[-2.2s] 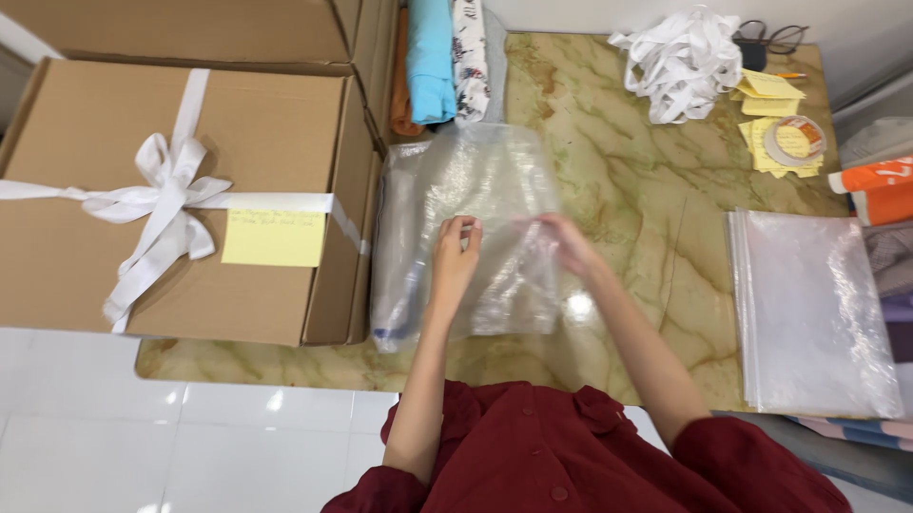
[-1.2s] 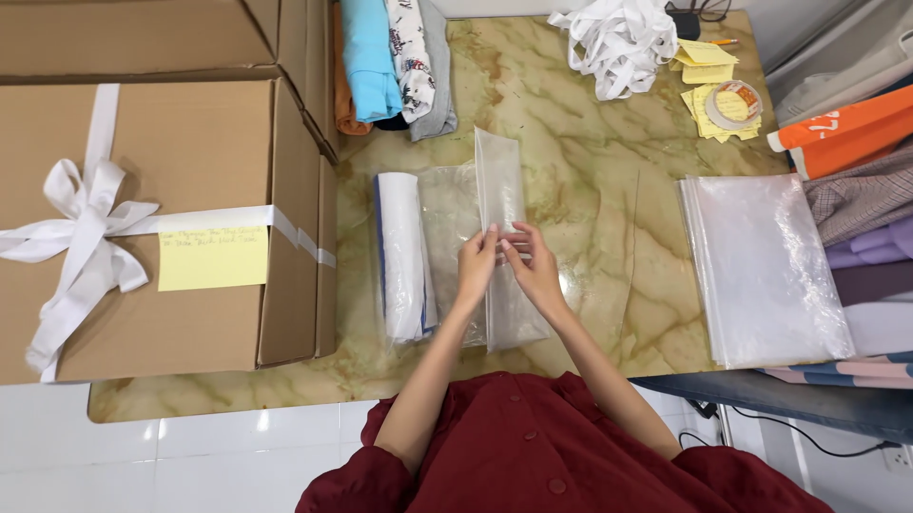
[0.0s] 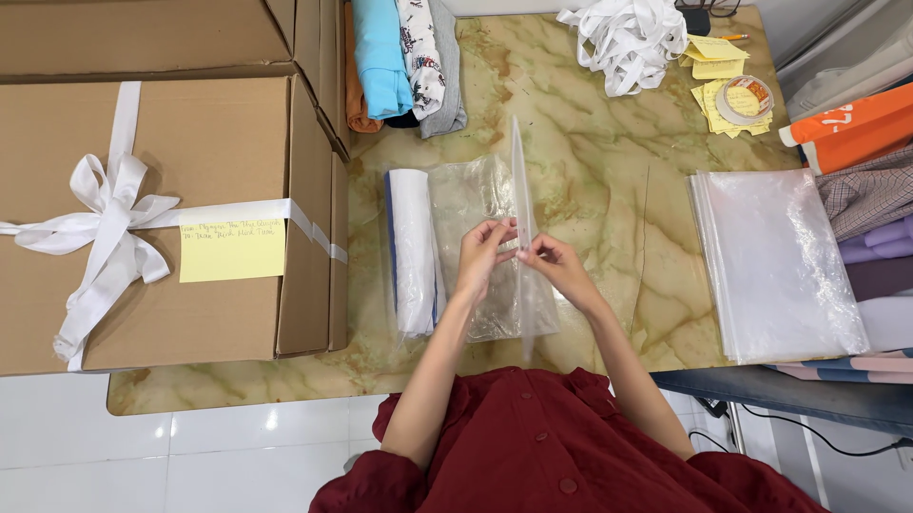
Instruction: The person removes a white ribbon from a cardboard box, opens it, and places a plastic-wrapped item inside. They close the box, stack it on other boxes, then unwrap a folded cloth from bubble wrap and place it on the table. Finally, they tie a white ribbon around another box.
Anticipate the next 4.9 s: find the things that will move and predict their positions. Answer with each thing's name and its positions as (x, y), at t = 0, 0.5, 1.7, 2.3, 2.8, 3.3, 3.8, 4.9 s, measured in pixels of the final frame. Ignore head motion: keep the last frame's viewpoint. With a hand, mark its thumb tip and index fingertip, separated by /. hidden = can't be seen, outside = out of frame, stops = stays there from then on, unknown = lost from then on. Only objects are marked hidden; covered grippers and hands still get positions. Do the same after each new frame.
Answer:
clear plastic zip bag: (474, 249) (497, 239) (511, 262) (542, 262) (554, 252) (511, 242) (515, 247) (504, 253)
rolled white cloth with blue trim: (414, 251) (414, 251) (410, 262) (453, 243) (517, 229) (725, 228) (654, 199) (472, 80)
left hand: (508, 218)/(514, 227) (511, 225)/(517, 231) (383, 234)/(382, 243) (404, 211)/(411, 223) (417, 194)/(422, 194) (385, 211)/(385, 206) (475, 247)/(459, 222) (487, 91)/(457, 105)
right hand: (517, 254)/(527, 259) (600, 227)/(612, 219) (430, 256)/(433, 245) (443, 228)/(457, 219) (516, 204)/(530, 206) (691, 215)/(753, 215) (633, 222)/(678, 181) (519, 171)/(525, 161)

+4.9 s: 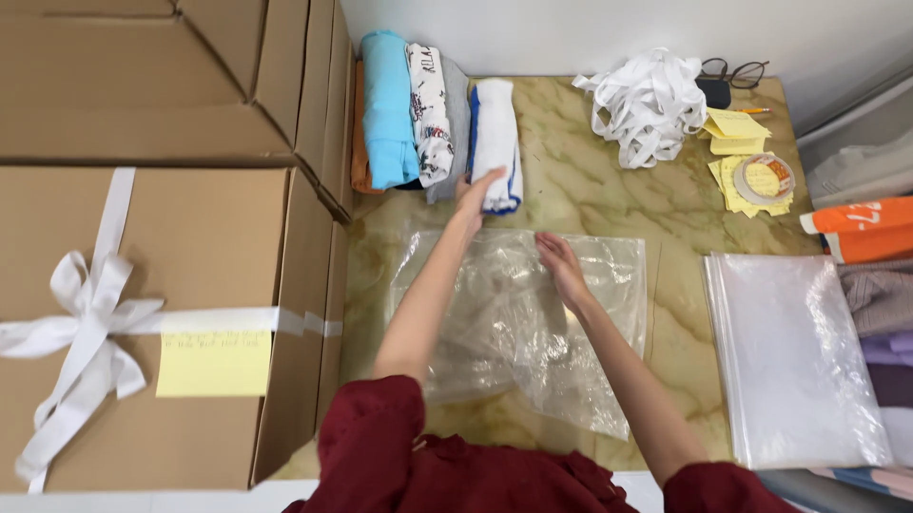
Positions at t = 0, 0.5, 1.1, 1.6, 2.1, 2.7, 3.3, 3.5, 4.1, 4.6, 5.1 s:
clear plastic zip bag: (516, 325) (516, 325) (518, 315) (515, 314) (523, 306) (525, 294) (519, 291) (519, 294) (520, 291) (522, 288) (524, 285)
rolled white cloth with blue trim: (494, 147) (492, 131) stops
left hand: (510, 165)/(477, 169) (491, 175)/(463, 192) (460, 248)/(452, 224) (408, 216)/(410, 223) (400, 218)/(399, 221) (421, 315)/(421, 325) (408, 335)/(397, 341) (402, 348)/(401, 353) (391, 338)/(393, 344) (397, 348)/(382, 339) (402, 353)/(402, 351)
right hand: (538, 244)/(545, 231) (536, 254)/(540, 239) (569, 258)/(589, 232) (621, 263)/(629, 274) (644, 249)/(650, 253) (648, 317)/(645, 332) (656, 332)/(652, 337) stops

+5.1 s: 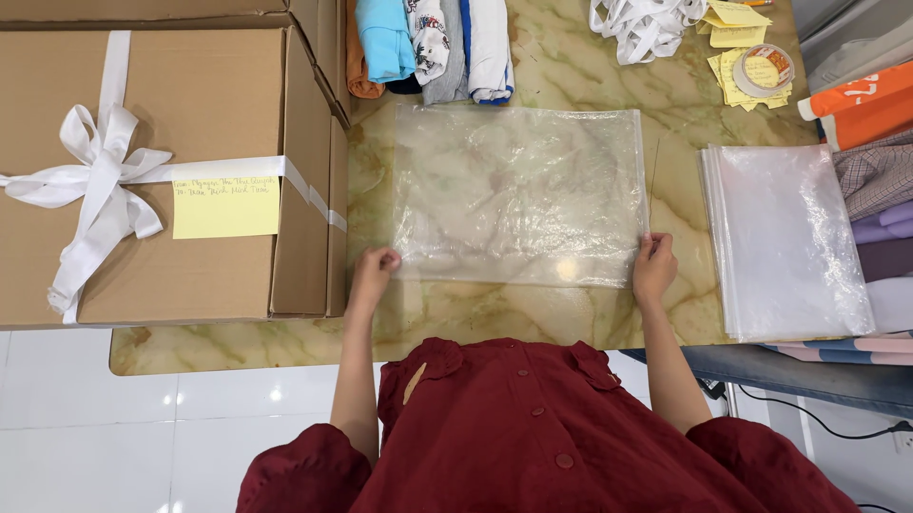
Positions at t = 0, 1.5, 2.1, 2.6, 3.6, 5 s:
clear plastic zip bag: (519, 194) (521, 197) (521, 202) (517, 204) (508, 212) (551, 216)
left hand: (400, 263)/(400, 261) (419, 234)/(401, 217) (439, 177)/(422, 155) (405, 214)/(391, 193) (486, 175)/(488, 146) (552, 216)/(548, 221)
right hand: (650, 233)/(652, 238) (593, 197)/(607, 178) (600, 203)/(619, 183) (604, 215)/(611, 217) (478, 173)/(484, 142) (612, 202)/(592, 216)

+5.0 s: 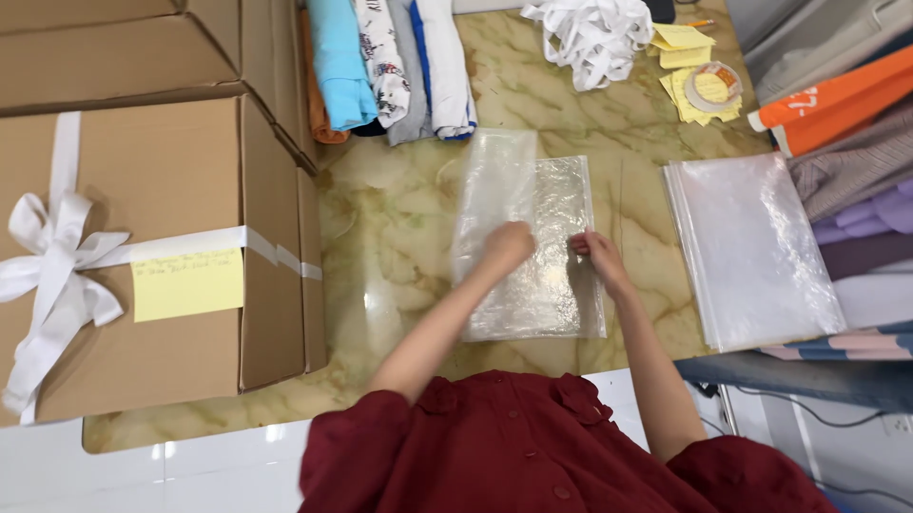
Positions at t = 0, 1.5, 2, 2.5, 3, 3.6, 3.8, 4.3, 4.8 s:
clear plastic zip bag: (528, 242) (533, 237) (532, 242) (531, 238) (539, 238) (539, 247) (546, 251) (729, 245) (764, 259)
left hand: (528, 243)/(525, 246) (527, 253)/(517, 226) (564, 209)/(566, 188) (490, 204)/(480, 180) (521, 266)/(508, 237) (491, 239)/(469, 228) (505, 246)/(500, 235) (694, 246)/(685, 234) (711, 261)/(699, 263)
right hand: (585, 224)/(568, 237) (538, 228)/(551, 201) (539, 232)/(552, 207) (540, 230)/(552, 201) (518, 283)/(518, 256) (586, 268)/(607, 257) (583, 267)/(588, 266) (779, 270)/(784, 264) (815, 275)/(814, 267)

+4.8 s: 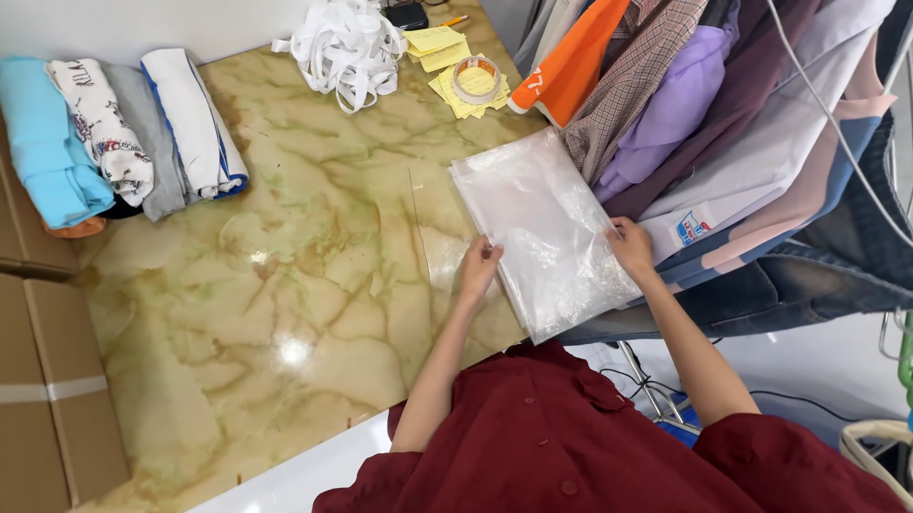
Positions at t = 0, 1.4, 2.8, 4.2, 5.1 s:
cardboard box with white ribbon bow: (17, 399) (17, 399) (17, 399) outside outside
yellow handwritten note: outside outside outside outside (27, 395)
left hand: (501, 247)/(498, 249) (536, 280)/(512, 251) (86, 356)/(102, 335) outside outside
right hand: (607, 230)/(608, 222) (551, 267)/(562, 237) (294, 219)/(286, 202) outside (17, 318)/(71, 299)

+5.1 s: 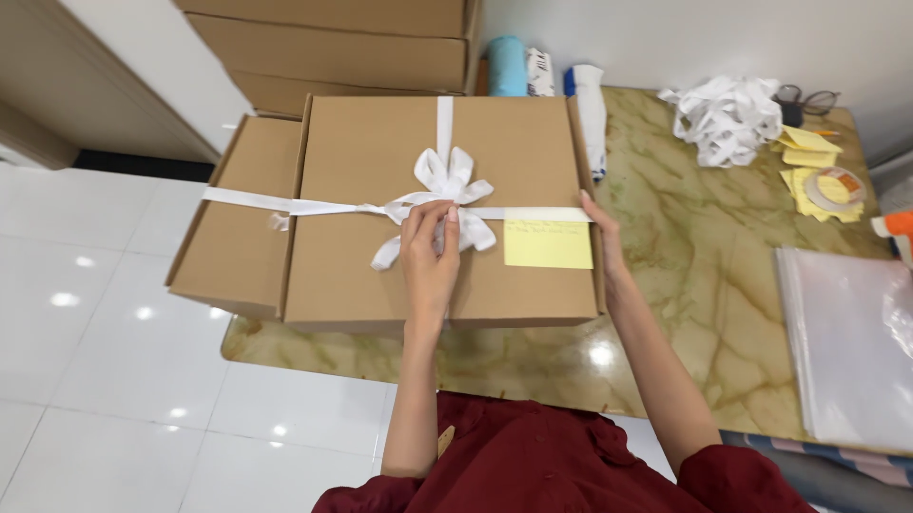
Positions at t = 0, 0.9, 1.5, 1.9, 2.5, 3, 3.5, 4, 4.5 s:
cardboard box with white ribbon bow: (445, 209) (661, 245) (650, 250) stops
yellow handwritten note: (548, 244) (758, 279) (750, 283) (754, 282) (759, 284) (768, 287) (798, 247) (832, 166) (810, 145)
left hand: (452, 214)/(459, 209) (694, 262)/(678, 237) (709, 273)/(699, 272) (718, 270)/(704, 269) (721, 274)/(713, 281) (737, 274)/(729, 282) (760, 237)/(749, 241) (755, 186)/(751, 185) (734, 185)/(734, 188)
right hand: (581, 193)/(564, 198) (775, 243)/(751, 246) (751, 259)/(749, 260) (754, 257)/(750, 259) (750, 257)/(747, 260) (751, 256)/(747, 261) (816, 248)/(804, 248) (858, 176)/(858, 175) (849, 143)/(848, 143)

